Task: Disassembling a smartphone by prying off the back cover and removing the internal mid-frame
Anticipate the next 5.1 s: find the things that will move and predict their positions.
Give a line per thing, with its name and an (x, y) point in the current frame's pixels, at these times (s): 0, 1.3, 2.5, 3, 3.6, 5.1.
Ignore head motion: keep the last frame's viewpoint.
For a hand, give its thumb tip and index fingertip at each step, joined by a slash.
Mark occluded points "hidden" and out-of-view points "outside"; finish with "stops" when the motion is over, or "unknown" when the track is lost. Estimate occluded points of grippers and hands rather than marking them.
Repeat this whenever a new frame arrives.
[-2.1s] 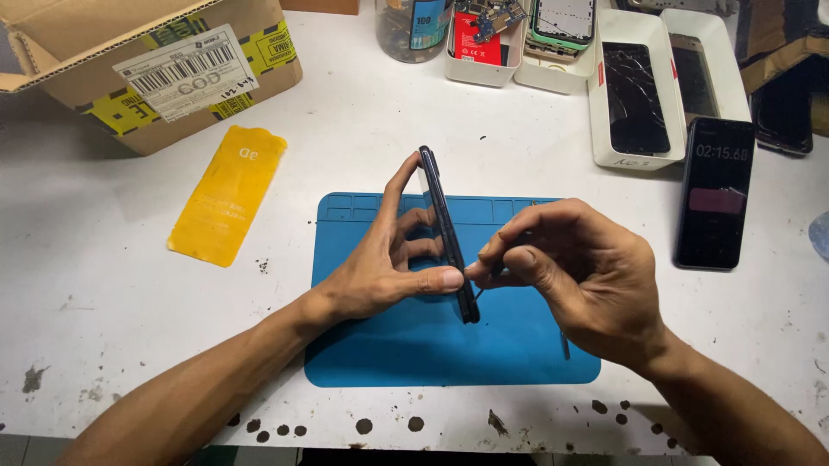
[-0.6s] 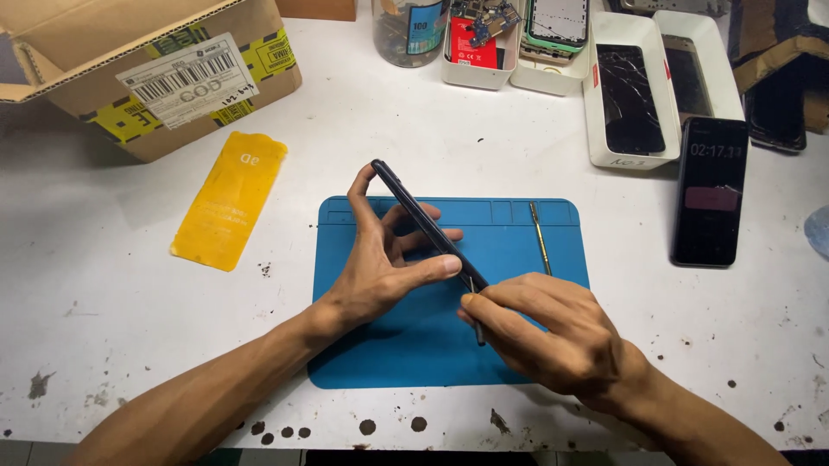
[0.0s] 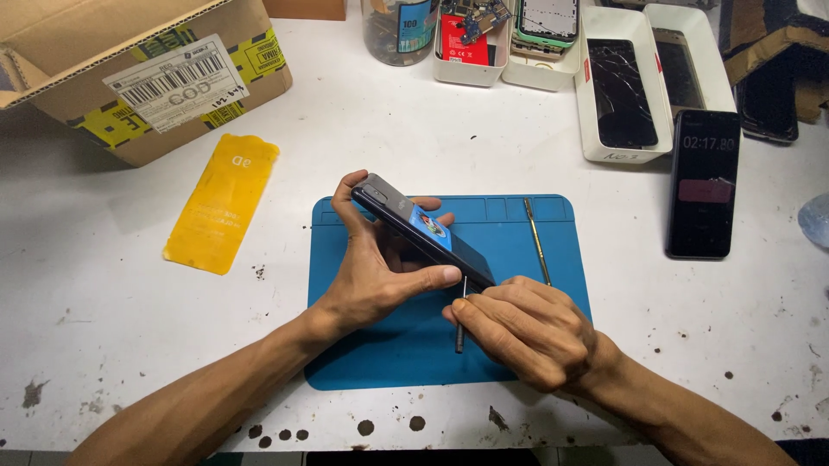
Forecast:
dark smartphone with blue sticker: (422, 233) (420, 231) (442, 244) (472, 263) (480, 269) (464, 269)
small black screwdriver: (461, 318) (450, 297) (450, 298) (435, 324) (406, 317) (380, 303)
gold metal pry tool: (538, 246) (538, 246) (538, 246) (538, 246) (538, 246) (557, 254)
left hand: (454, 276)/(383, 183) (437, 254)/(382, 190) (425, 263)/(459, 221) (459, 274)/(486, 252) (455, 273)/(482, 245) (429, 266)/(462, 250)
right hand: (452, 317)/(459, 305) (475, 274)/(481, 245) (491, 268)/(481, 258) (495, 274)/(490, 261) (500, 284)/(501, 267) (550, 246)/(544, 256)

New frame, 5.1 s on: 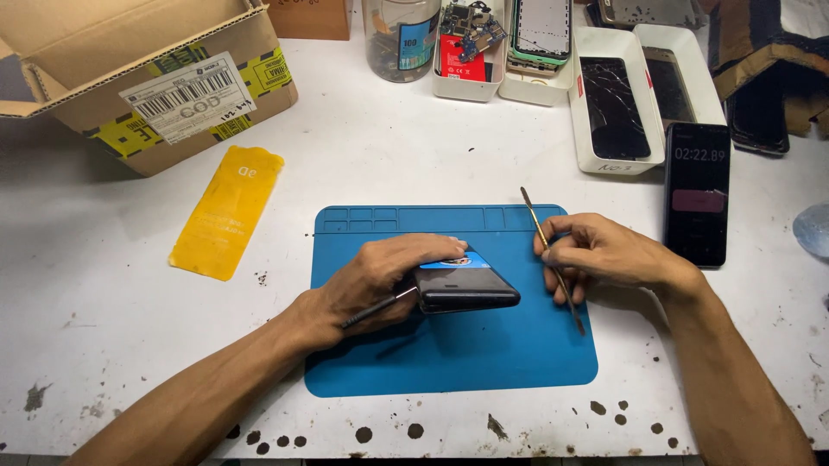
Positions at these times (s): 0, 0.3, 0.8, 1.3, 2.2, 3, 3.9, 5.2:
small black screwdriver: (378, 308) (373, 312) (371, 315) (368, 311) (368, 313) (367, 311) (365, 309) (361, 304)
gold metal pry tool: (553, 261) (543, 256) (534, 245) (554, 207) (610, 186) (654, 296) (576, 379) (505, 392)
right hand: (546, 254)/(540, 265) (538, 250)/(520, 255) (530, 263)/(508, 240) (549, 218)/(536, 200) (595, 197)/(594, 173) (633, 304)/(670, 284) (557, 382)/(526, 340) (500, 385)/(491, 353)

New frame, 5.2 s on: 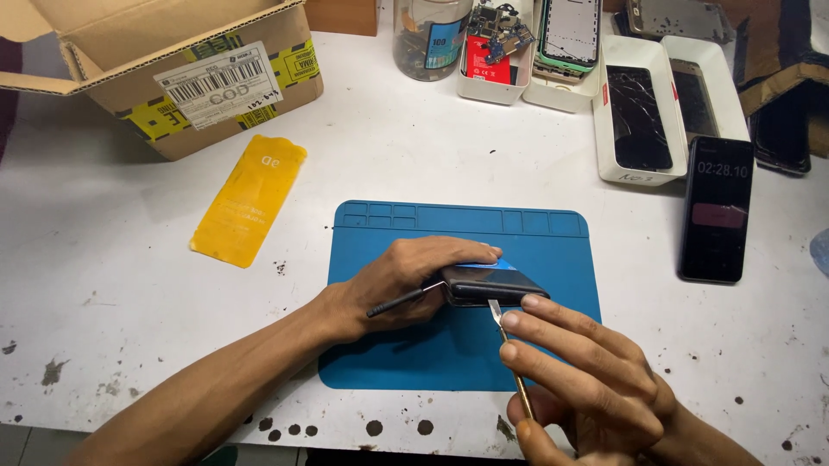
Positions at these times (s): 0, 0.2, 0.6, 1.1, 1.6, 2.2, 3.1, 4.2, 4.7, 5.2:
small black screwdriver: (403, 299) (404, 300) (405, 306) (631, 282) stops
gold metal pry tool: (523, 395) (528, 386) (553, 378) (563, 381) (573, 385) (628, 394) (593, 304) (597, 308) (623, 290) (683, 370)
left hand: (449, 275)/(492, 258) (452, 281)/(492, 261) (436, 280)/(494, 264) (437, 281)/(493, 263) (454, 296)/(488, 262) (471, 309)/(470, 306) (451, 297)/(464, 300) (462, 299)/(465, 267) (460, 293)/(452, 284) (456, 290)/(458, 296)
right hand: (521, 387)/(515, 355) (522, 394)/(515, 403) (558, 390)/(553, 384) (568, 396)/(548, 365) (577, 387)/(531, 335) (585, 369)/(590, 374) (595, 320)/(597, 303) (594, 310)/(615, 306) (620, 311)/(614, 320) (630, 352)/(621, 338)

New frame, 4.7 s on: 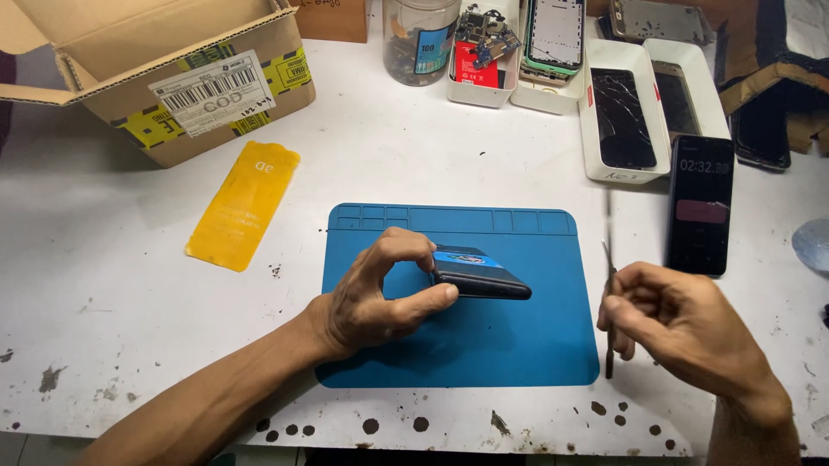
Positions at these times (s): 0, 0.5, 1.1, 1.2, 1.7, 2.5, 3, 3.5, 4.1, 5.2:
gold metal pry tool: (610, 285) (662, 357) (626, 387) (620, 385) (537, 386) (642, 377) (600, 388) (574, 387) (553, 394) (657, 369)
left hand: (451, 291)/(442, 282) (447, 287)/(448, 293) (449, 285)/(448, 291) (448, 285)/(447, 290) (449, 288)/(452, 295) (433, 295)/(455, 295) (432, 294)/(450, 288) (427, 298)/(447, 292) (425, 298)/(442, 294) (424, 295)/(450, 293)
right hand: (607, 305)/(602, 315) (613, 342)/(603, 328) (581, 361)/(575, 364) (572, 359)/(570, 369) (534, 383)/(524, 376) (561, 332)/(557, 326) (557, 349)/(546, 358) (557, 384)/(558, 367) (540, 399)/(544, 378) (557, 325)/(547, 309)

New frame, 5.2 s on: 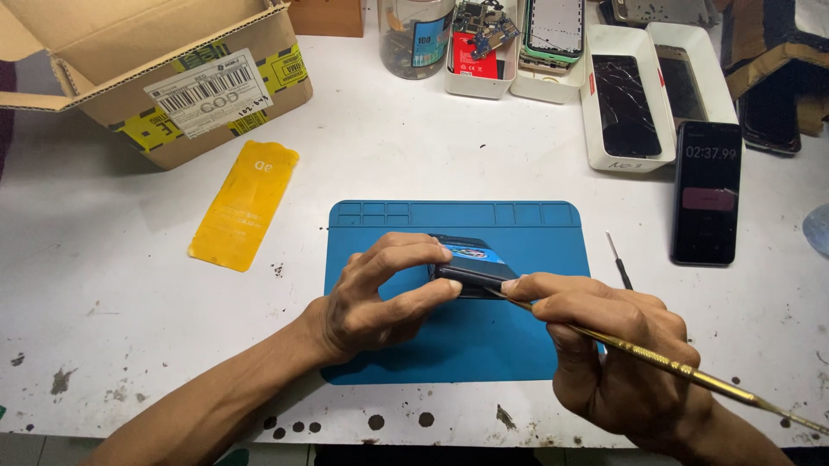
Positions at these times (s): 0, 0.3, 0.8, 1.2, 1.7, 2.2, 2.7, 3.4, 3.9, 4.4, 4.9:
gold metal pry tool: (661, 362) (553, 376) (573, 376) (532, 376) (574, 386) (604, 388) (537, 373) (690, 343) (690, 370) (602, 383) (558, 372)
left hand: (424, 291)/(450, 288) (423, 290)/(450, 282) (424, 285)/(450, 283) (425, 292)/(451, 285) (425, 293)/(454, 286) (427, 288)/(451, 284) (424, 294)/(455, 285) (429, 284)/(464, 284) stops
right hand: (558, 320)/(548, 303) (552, 382)/(545, 379) (559, 378)/(543, 325) (529, 365)/(520, 375) (552, 341)/(553, 358) (562, 325)/(554, 348) (539, 340)/(529, 362) (581, 289)/(567, 313) (614, 350)/(617, 329) (561, 363)/(551, 343) (552, 343)/(545, 349)

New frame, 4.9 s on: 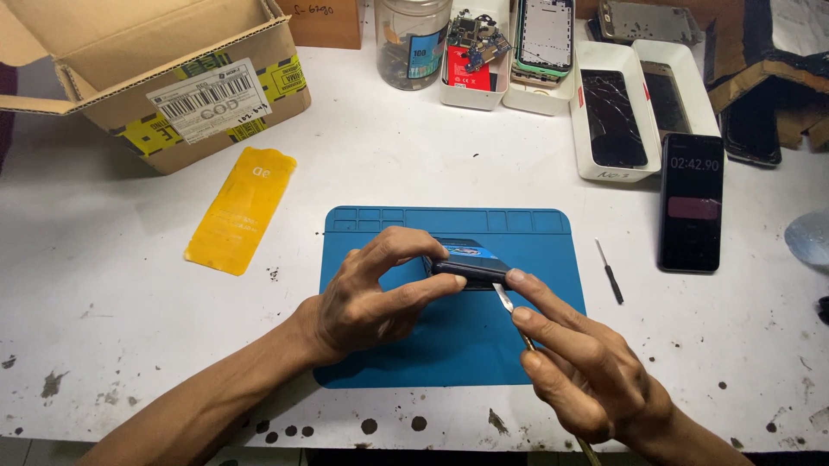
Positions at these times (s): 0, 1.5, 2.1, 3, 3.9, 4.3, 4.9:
dark smartphone with blue sticker: (466, 261) (464, 265) (458, 293) (455, 304) (450, 297) stops
gold metal pry tool: (544, 370) (659, 297) (526, 244) (501, 213) stops
left hand: (419, 283)/(455, 283) (444, 288)/(465, 295) (446, 350)/(455, 361) (442, 353)/(447, 357) (438, 338)/(428, 219) (448, 299)/(447, 222) (430, 228)/(414, 222)
right hand: (540, 344)/(533, 350) (555, 303)/(552, 289) (528, 270)/(524, 244) (474, 390)/(462, 237) (475, 395)/(467, 227) (467, 381)/(465, 229) (465, 379)/(457, 230)

